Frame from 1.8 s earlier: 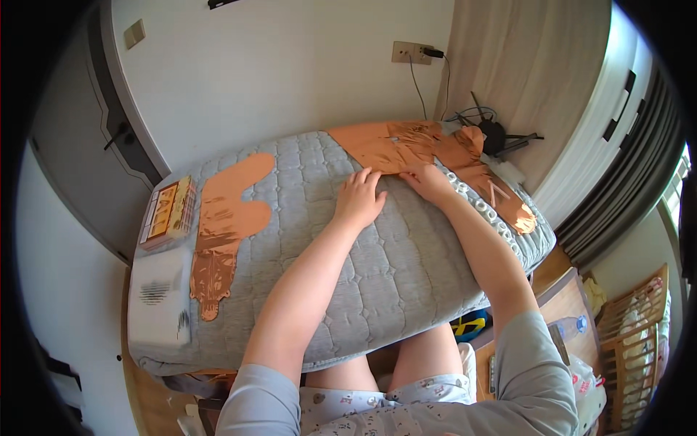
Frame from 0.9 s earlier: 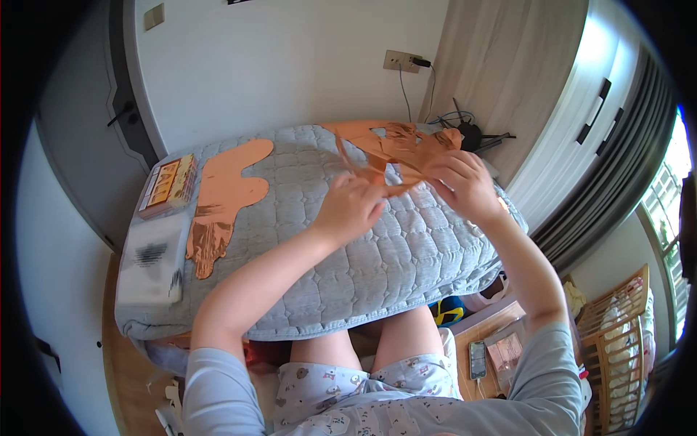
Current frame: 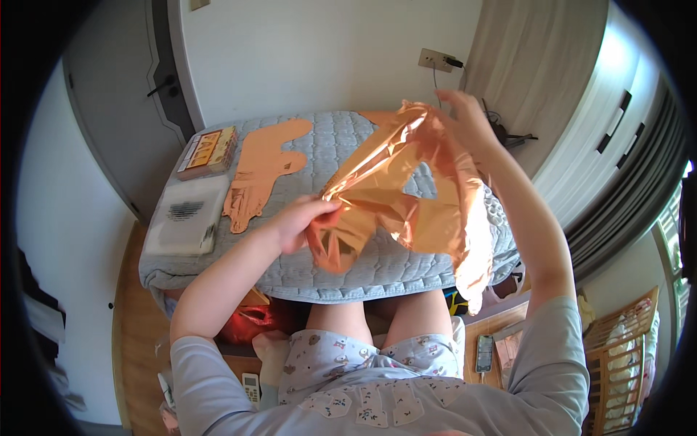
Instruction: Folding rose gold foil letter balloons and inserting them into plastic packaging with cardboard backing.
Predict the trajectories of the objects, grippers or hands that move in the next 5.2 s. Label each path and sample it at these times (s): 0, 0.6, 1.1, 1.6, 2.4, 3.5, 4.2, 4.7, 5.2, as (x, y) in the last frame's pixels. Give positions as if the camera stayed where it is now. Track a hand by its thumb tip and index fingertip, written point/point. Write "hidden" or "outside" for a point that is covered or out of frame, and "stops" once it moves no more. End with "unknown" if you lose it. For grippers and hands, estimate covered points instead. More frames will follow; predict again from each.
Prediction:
rose gold foil letter A balloon: (401, 183) (344, 192) (337, 181) stops
rose gold foil letter L balloon: (468, 156) (468, 156) (468, 156) (468, 156) (468, 156) (393, 160) (368, 189) (369, 186) (363, 184)
left hand: (333, 206)/(340, 207) (285, 224)/(273, 197) (246, 233)/(224, 219) (245, 234)/(229, 222) (247, 234)/(236, 223) (333, 235)/(312, 206) (294, 299)/(273, 276) (219, 351)/(204, 319) (313, 254)/(315, 246)
right hand: (432, 112)/(435, 97) (386, 200)/(387, 176) (250, 221)/(246, 209) (246, 222)/(250, 220) (239, 214)/(247, 208) (385, 212)/(376, 200) (364, 242)/(362, 223) (364, 233)/(362, 210) (366, 228)/(367, 217)

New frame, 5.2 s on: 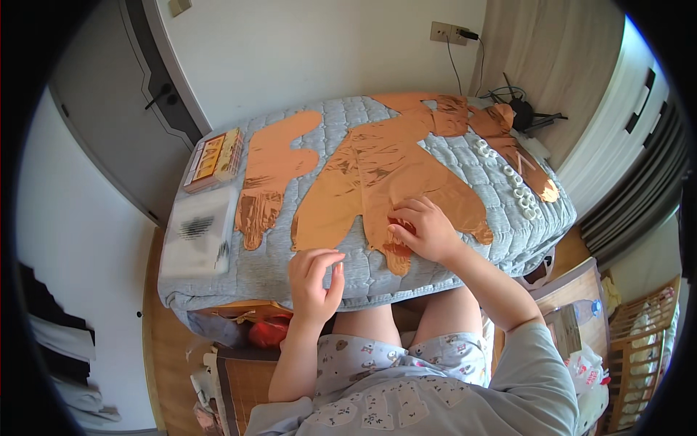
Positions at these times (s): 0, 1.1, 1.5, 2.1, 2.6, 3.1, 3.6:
rose gold foil letter A balloon: (346, 182) (346, 182) (346, 182) (375, 155) (344, 173) stops
thin white straws: (524, 162) (524, 162) (521, 150) (545, 156) (545, 156) (545, 156) hidden
left hand: (337, 265)/(339, 258) (484, 245)/(494, 240) (450, 215)/(445, 182) (424, 218)/(415, 200) (363, 236)/(353, 215) (374, 226)/(363, 199) (532, 190)/(530, 181)
right hand: (394, 230)/(395, 216) (513, 159)/(519, 159) (520, 158)/(521, 159) (539, 185)/(536, 179) (542, 198)/(538, 192) (539, 187)/(540, 187) (541, 186)/(541, 183)

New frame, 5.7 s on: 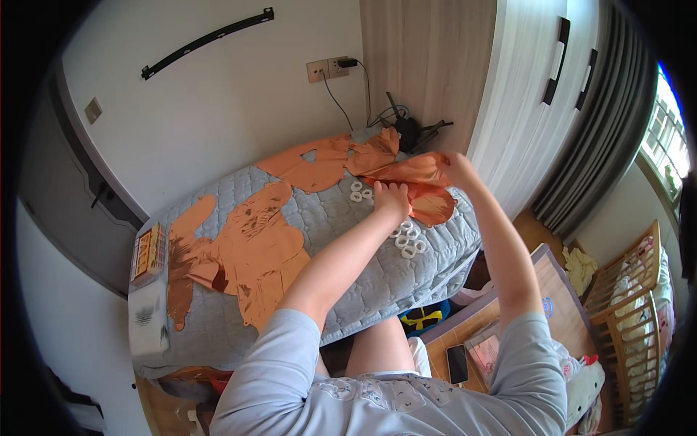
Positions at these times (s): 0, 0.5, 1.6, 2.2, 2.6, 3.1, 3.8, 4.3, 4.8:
rose gold foil letter A balloon: (229, 249) (229, 249) (238, 257) (222, 278) (218, 285) (213, 280) (207, 274) stops
rose gold foil letter L balloon: (408, 171) (496, 69) (448, 114) (260, 272) (273, 243) (267, 108) (243, 305) (245, 305) (249, 288)
left hand: (407, 200)/(401, 188) (413, 207)/(400, 183) (231, 282)/(221, 261) (221, 308)/(216, 302) (203, 325)/(205, 327) (250, 294)/(244, 272) (241, 324)/(237, 295) (223, 275)/(229, 264) (229, 243)/(231, 219)
right hand: (437, 163)/(443, 163) (573, 18)/(570, 8) (448, 0)/outside (311, 312)/(302, 303) (285, 185)/(280, 170) (208, 35)/(218, 26) (272, 377)/(258, 369) (267, 391)/(262, 387) (270, 378)/(258, 368)

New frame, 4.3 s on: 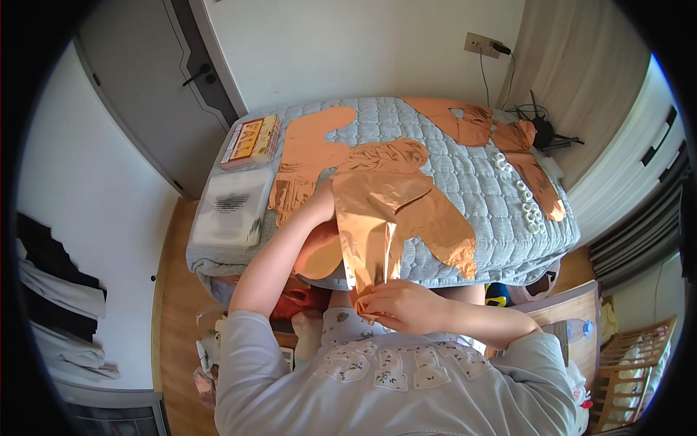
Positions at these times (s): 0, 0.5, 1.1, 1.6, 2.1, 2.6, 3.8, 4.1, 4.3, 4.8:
rose gold foil letter A balloon: (359, 174) (359, 174) (367, 200) (382, 190) (385, 183) (387, 177) (392, 169) stops
rose gold foil letter L balloon: (387, 159) (392, 161) (398, 163) (405, 160) (410, 152) hidden hidden hidden hidden hidden
rose gold foil letter L balloon: (368, 223) (380, 208) (382, 215) (399, 207) (405, 195) (407, 184) stops
left hand: (353, 186)/(358, 179) (373, 157)/(376, 137) (350, 219)/(342, 185) unknown
right hand: (376, 318)/(371, 313) (381, 305)/(372, 292) (410, 252)/(408, 226) (436, 212)/(437, 196) (444, 200)/(439, 186) (448, 197)/(442, 192) (451, 196)/(441, 189) (455, 192)/(445, 189) (455, 188)/(447, 188) (456, 186)/(448, 186)

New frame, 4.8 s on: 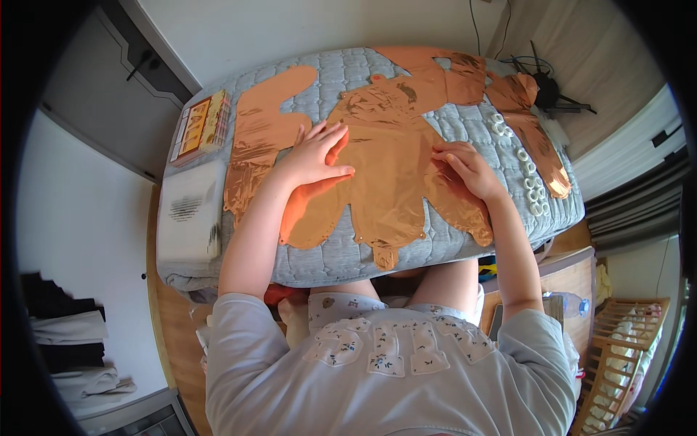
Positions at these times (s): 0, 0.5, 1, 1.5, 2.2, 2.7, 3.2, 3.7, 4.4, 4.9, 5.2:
left hand: (347, 171)/(343, 127) (346, 169)/(337, 123) (361, 178)/(364, 133) (361, 173)/(362, 132) (358, 166)/(362, 129) (359, 156)/(356, 120) (358, 160)/(357, 124) (362, 169)/(356, 126) (361, 167)/(354, 125) unknown

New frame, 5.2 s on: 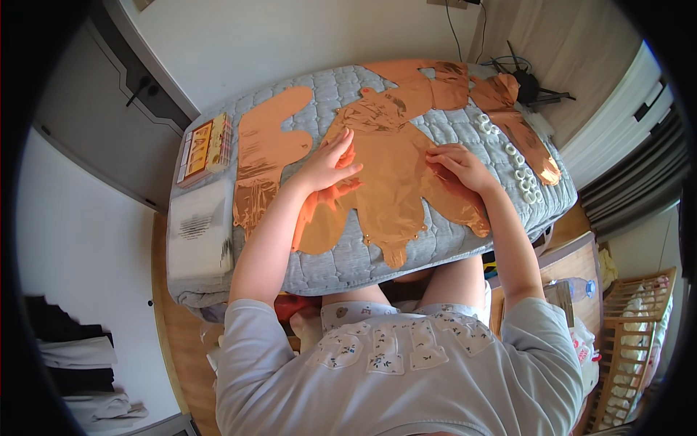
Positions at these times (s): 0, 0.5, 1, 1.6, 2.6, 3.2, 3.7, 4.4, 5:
right hand: (441, 160)/(431, 158) (441, 160)/(431, 158) (441, 161)/(430, 158) (434, 94)/(429, 102) (392, 99)/(419, 93) (367, 130)/(367, 90) (387, 121)/(380, 102) (382, 112)/(389, 99) (451, 161)/(466, 151)

